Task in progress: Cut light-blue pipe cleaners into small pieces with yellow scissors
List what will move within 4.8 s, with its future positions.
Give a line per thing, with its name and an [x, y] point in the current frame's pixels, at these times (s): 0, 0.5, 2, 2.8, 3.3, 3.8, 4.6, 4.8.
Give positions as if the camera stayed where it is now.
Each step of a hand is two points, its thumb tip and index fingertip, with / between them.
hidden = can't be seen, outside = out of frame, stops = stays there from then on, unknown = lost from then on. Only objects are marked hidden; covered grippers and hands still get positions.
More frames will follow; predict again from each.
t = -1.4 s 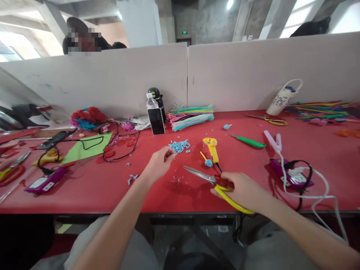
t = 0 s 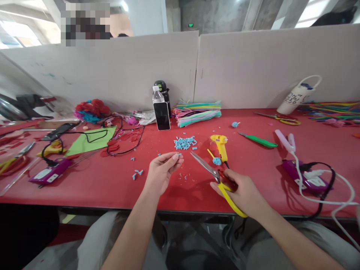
scissors with yellow and red handles: [219, 181] [216, 181] [216, 185] [211, 184] [219, 175] [221, 184] [218, 187] [218, 188]
small light-blue pipe cleaner piece: [181, 156] [183, 155] [188, 155] [184, 154] [178, 154] [179, 159] [184, 167] [184, 167]
left hand: [178, 157]/[177, 155] [181, 155]/[180, 163] [186, 158]/[187, 164] [181, 158]/[183, 163] [175, 157]/[178, 160] [176, 161]/[177, 169] [179, 166]/[178, 175] [180, 167]/[178, 176]
right hand: [213, 187]/[226, 187] [210, 188]/[224, 188] [211, 191]/[226, 194] [206, 188]/[221, 194] [213, 182]/[226, 187] [215, 190]/[230, 191] [217, 193]/[228, 195] [216, 192]/[228, 195]

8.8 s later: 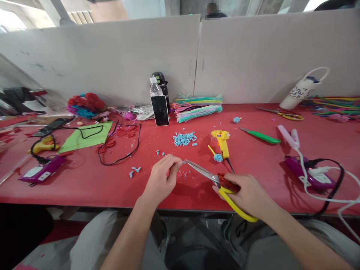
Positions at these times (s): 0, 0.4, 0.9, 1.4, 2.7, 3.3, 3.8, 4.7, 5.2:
right hand: [216, 189]/[231, 194] [217, 189]/[231, 193] [218, 190]/[232, 192] [218, 191]/[227, 193] [218, 191]/[226, 193] [219, 191]/[225, 192] [219, 191]/[224, 192] [219, 190]/[224, 191] [218, 191]/[228, 193]

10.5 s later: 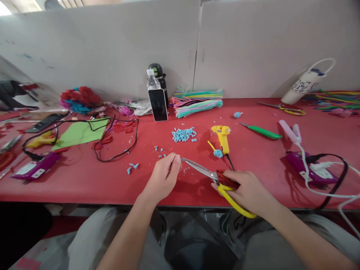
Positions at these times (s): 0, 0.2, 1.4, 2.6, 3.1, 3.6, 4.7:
small light-blue pipe cleaner piece: [183, 160] [182, 160] [138, 165] hidden hidden hidden hidden
left hand: [179, 158]/[175, 171] [178, 158]/[174, 171] [139, 162]/[133, 172] [175, 140]/[175, 141] [168, 121]/[168, 121] [177, 137]/[178, 136] [174, 136]/[176, 135]
right hand: [217, 186]/[227, 189] [216, 187]/[228, 190] [218, 187]/[231, 188] [224, 183]/[233, 183] [224, 184]/[230, 184] [222, 184]/[227, 185] [227, 187]/[231, 187]

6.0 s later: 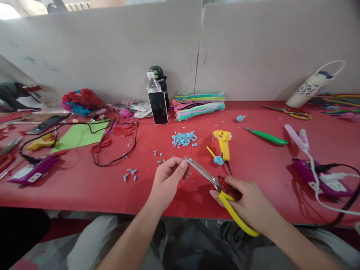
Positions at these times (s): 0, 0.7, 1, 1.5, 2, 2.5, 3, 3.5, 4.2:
scissors with yellow and red handles: [220, 190] [220, 187] [228, 177] [228, 190] [225, 192] stops
small light-blue pipe cleaner piece: [189, 160] [191, 155] [189, 159] [183, 160] [184, 167] stops
left hand: [186, 164]/[188, 170] [188, 162]/[190, 169] [188, 163]/[188, 166] [178, 160]/[180, 170] [179, 168]/[178, 175] stops
right hand: [214, 194]/[233, 198] [220, 186]/[231, 195] [224, 183]/[239, 189] [221, 194]/[242, 199] [222, 195]/[238, 200] [225, 197]/[237, 202] [224, 197]/[236, 202] stops

